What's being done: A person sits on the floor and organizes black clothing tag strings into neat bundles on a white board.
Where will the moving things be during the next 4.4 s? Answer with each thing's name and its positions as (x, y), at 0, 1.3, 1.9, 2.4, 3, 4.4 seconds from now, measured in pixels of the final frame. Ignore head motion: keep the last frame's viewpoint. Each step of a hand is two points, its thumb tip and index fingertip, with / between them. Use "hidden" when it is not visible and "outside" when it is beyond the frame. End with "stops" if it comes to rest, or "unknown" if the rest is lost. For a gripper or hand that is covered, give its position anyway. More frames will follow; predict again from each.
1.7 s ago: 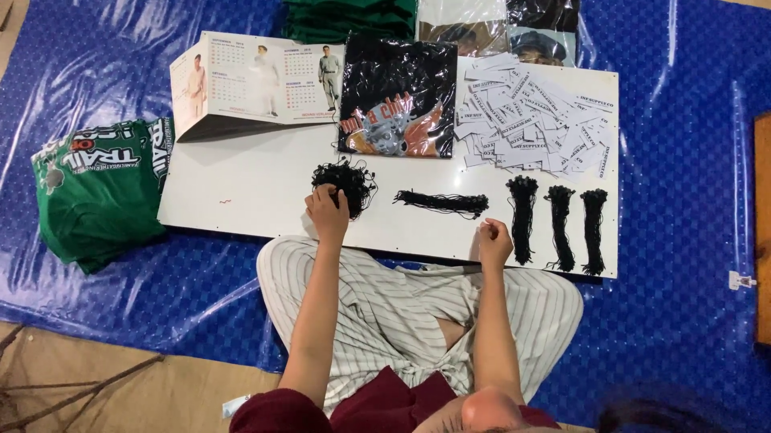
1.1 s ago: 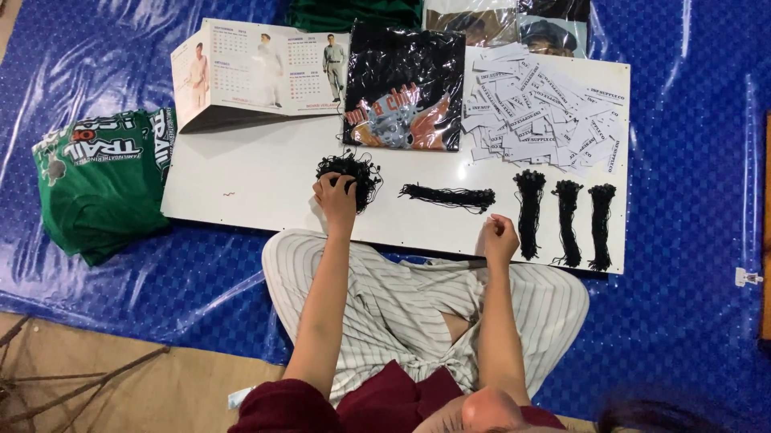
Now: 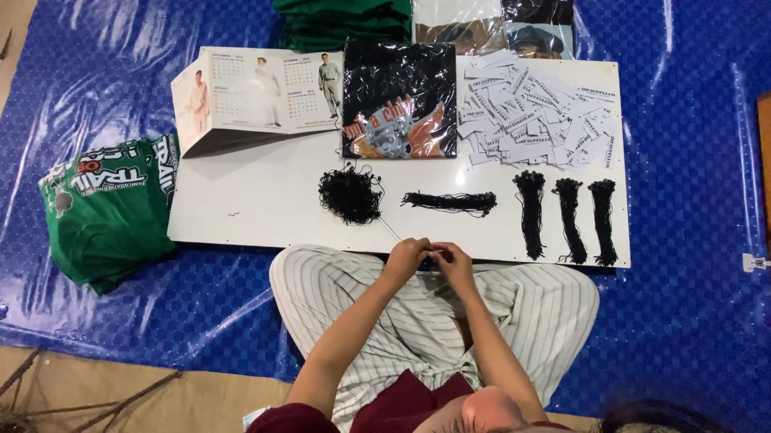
tangled pile of black tag strings: (351, 195) (351, 195) (351, 203) (330, 195) (317, 196) (317, 196)
black tag string: (393, 232) (425, 235) (376, 218) (376, 218) (370, 221) (430, 229)
left hand: (425, 254)/(427, 250) (393, 236)/(387, 234) (328, 207)/(325, 206) (308, 187)/(305, 183) (365, 215)/(359, 211) (403, 234)/(406, 227)
right hand: (428, 253)/(430, 245) (473, 237)/(467, 234) (422, 245)/(419, 232) (421, 247)/(418, 236) (422, 247)/(417, 238) (476, 230)/(474, 228)

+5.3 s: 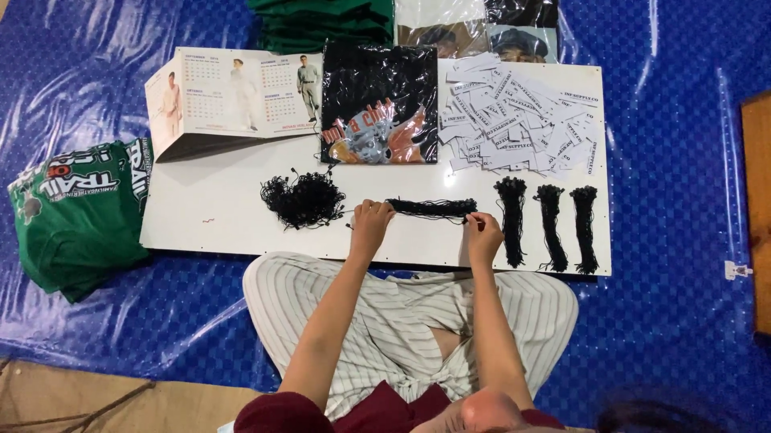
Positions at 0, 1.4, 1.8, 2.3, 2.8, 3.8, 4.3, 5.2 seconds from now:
black tag string: hidden (364, 228) (375, 229) (426, 238) (427, 219) hidden hidden hidden
left hand: (397, 215)/(390, 212) (398, 250)/(396, 251) (407, 245)/(409, 244) (406, 246)/(407, 244) (389, 220)/(392, 218) (338, 210)/(332, 204) (344, 203)/(341, 204) (411, 243)/(412, 239)
right hand: (468, 215)/(472, 216) (401, 248)/(399, 244) (410, 246)/(407, 240) (453, 234)/(455, 227) (470, 218)/(470, 213) (469, 213)/(471, 211) (466, 215)/(467, 213) (417, 238)/(414, 234)

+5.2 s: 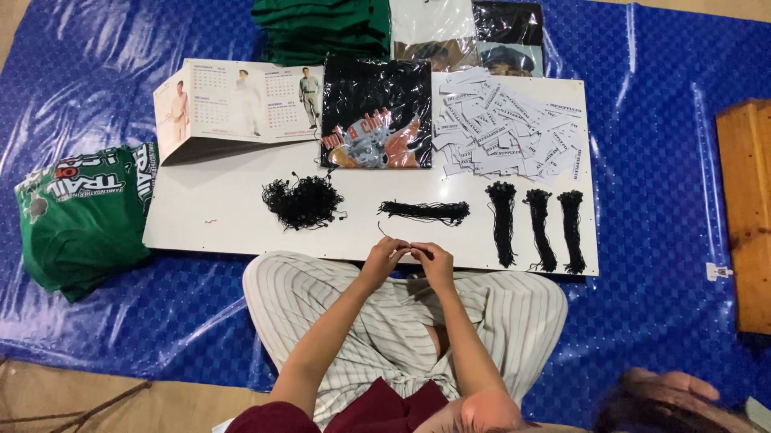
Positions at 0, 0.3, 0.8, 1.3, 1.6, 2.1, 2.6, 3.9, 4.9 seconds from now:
black tag string: (390, 239) (415, 238) (423, 223) (425, 219) hidden hidden hidden hidden hidden
black tag string: hidden hidden hidden hidden hidden hidden (399, 239) (423, 218) hidden
left hand: (408, 253)/(409, 249) (394, 239)/(394, 237) (391, 224)/(389, 225) (391, 220)/(386, 215) (373, 224)/(368, 215) (351, 228)/(344, 228) (410, 252)/(408, 250) (391, 220)/(393, 219) (343, 221)/(344, 214)
right hand: (414, 248)/(411, 244) (438, 241)/(442, 233) (459, 228)/(465, 223) (456, 223)/(463, 220) (455, 222)/(461, 220) (454, 229)/(458, 226) (405, 255)/(404, 241) (455, 219)/(461, 220) (463, 215)/(468, 216)

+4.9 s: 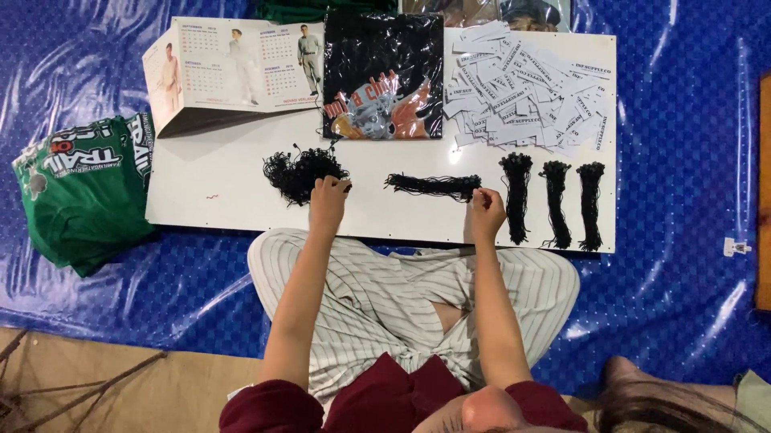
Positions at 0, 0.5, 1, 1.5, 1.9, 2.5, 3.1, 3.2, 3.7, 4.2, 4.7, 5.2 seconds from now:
tangled pile of black tag strings: (305, 174) (305, 174) (327, 190) (320, 180) stops
black tag string: hidden (345, 193) (376, 211) (380, 214) (411, 213) (423, 199) (442, 205) (444, 203) (441, 198) (437, 191) (436, 185) hidden
left hand: (346, 195)/(347, 188) (373, 203)/(377, 201) (408, 222)/(403, 219) (409, 223)/(407, 215) (385, 213)/(386, 211) (402, 208)/(397, 198) (412, 202)/(410, 198) (410, 202)/(408, 200) (418, 205)/(414, 201) (400, 186)/(393, 183) (398, 181)/(392, 178) (339, 216)/(345, 210)
right hand: (473, 190)/(478, 191) (475, 197)/(477, 197) (404, 229)/(405, 210) (412, 219)/(409, 213) (443, 210)/(446, 206) (439, 215)/(437, 210) (477, 213)/(481, 198) (480, 206)/(486, 195) (481, 206)/(490, 195) (478, 192)/(486, 182) (475, 187)/(483, 179) (481, 193)/(485, 183)

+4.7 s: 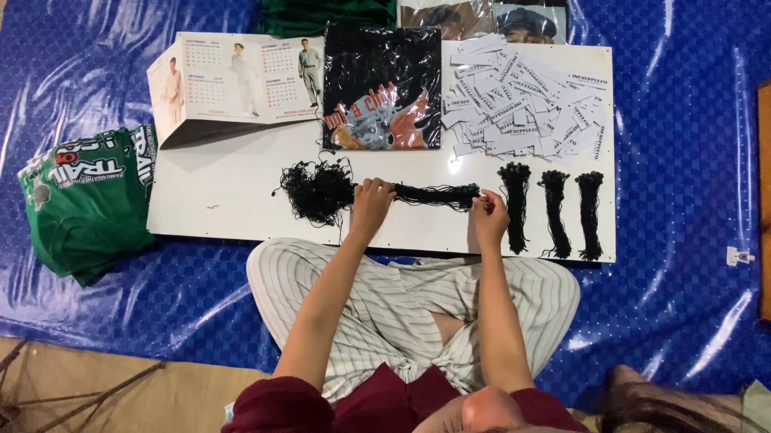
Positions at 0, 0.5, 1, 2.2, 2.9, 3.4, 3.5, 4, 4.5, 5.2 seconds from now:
black tag string: hidden hidden hidden (354, 218) (359, 211) (355, 217) (358, 211) (361, 212) (375, 221) (381, 223)
left hand: (395, 193)/(389, 190) (337, 229)/(343, 223) (345, 229)/(345, 229) (359, 236)/(355, 234) (359, 217)/(356, 215) (348, 215)/(355, 212) (352, 225)/(359, 222) (391, 228)/(391, 225) (388, 227)/(389, 220) (369, 216)/(376, 208)
right hand: (472, 199)/(480, 191) (478, 204)/(482, 195) (477, 205)/(481, 196) (479, 209)/(479, 202) (480, 211)/(480, 202) (480, 211)/(480, 204) (480, 212)/(480, 204) (432, 222)/(429, 216) (404, 235)/(406, 220) (398, 232)/(402, 226)

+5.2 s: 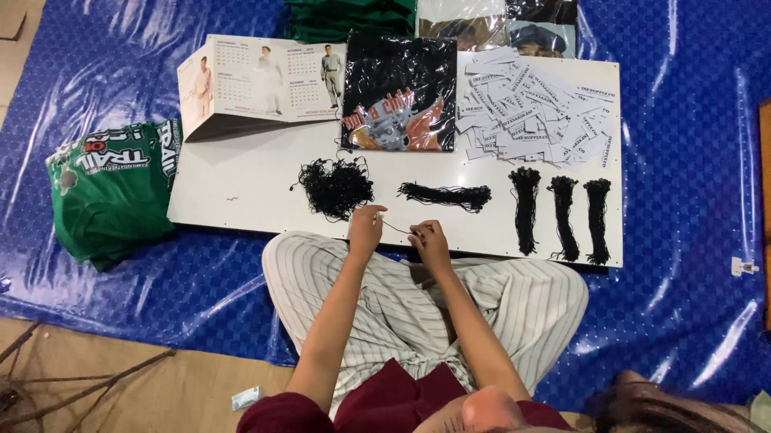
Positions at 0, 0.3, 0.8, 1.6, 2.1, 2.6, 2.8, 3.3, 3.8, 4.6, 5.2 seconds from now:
tangled pile of black tag strings: (335, 188) (335, 188) (335, 188) (335, 188) (335, 188) (335, 188) (335, 188) (335, 188) (335, 188) (354, 197) (345, 188)
black tag string: (390, 225) (401, 228) (426, 225) (443, 198) hidden hidden hidden hidden hidden hidden hidden
black tag string: hidden hidden hidden hidden hidden (366, 210) (377, 217) (387, 222) (385, 227) (421, 225) (400, 217)
left hand: (379, 218)/(386, 211) (391, 228)/(393, 225) (394, 225)/(392, 225) (404, 201)/(405, 198) (366, 206)/(367, 201) (381, 222)/(378, 222) (401, 234)/(398, 232) (421, 244)/(420, 237) (418, 243)/(419, 235) (398, 228)/(404, 221) (368, 205)/(377, 200)
right hand: (407, 235)/(411, 229) (420, 234)/(425, 234) (462, 226)/(465, 226) (478, 207)/(480, 201) (460, 215)/(463, 208) (442, 232)/(440, 224) (415, 245)/(415, 233) (420, 242)/(420, 236) (414, 251)/(413, 230) (451, 226)/(445, 226) (434, 230)/(427, 230)

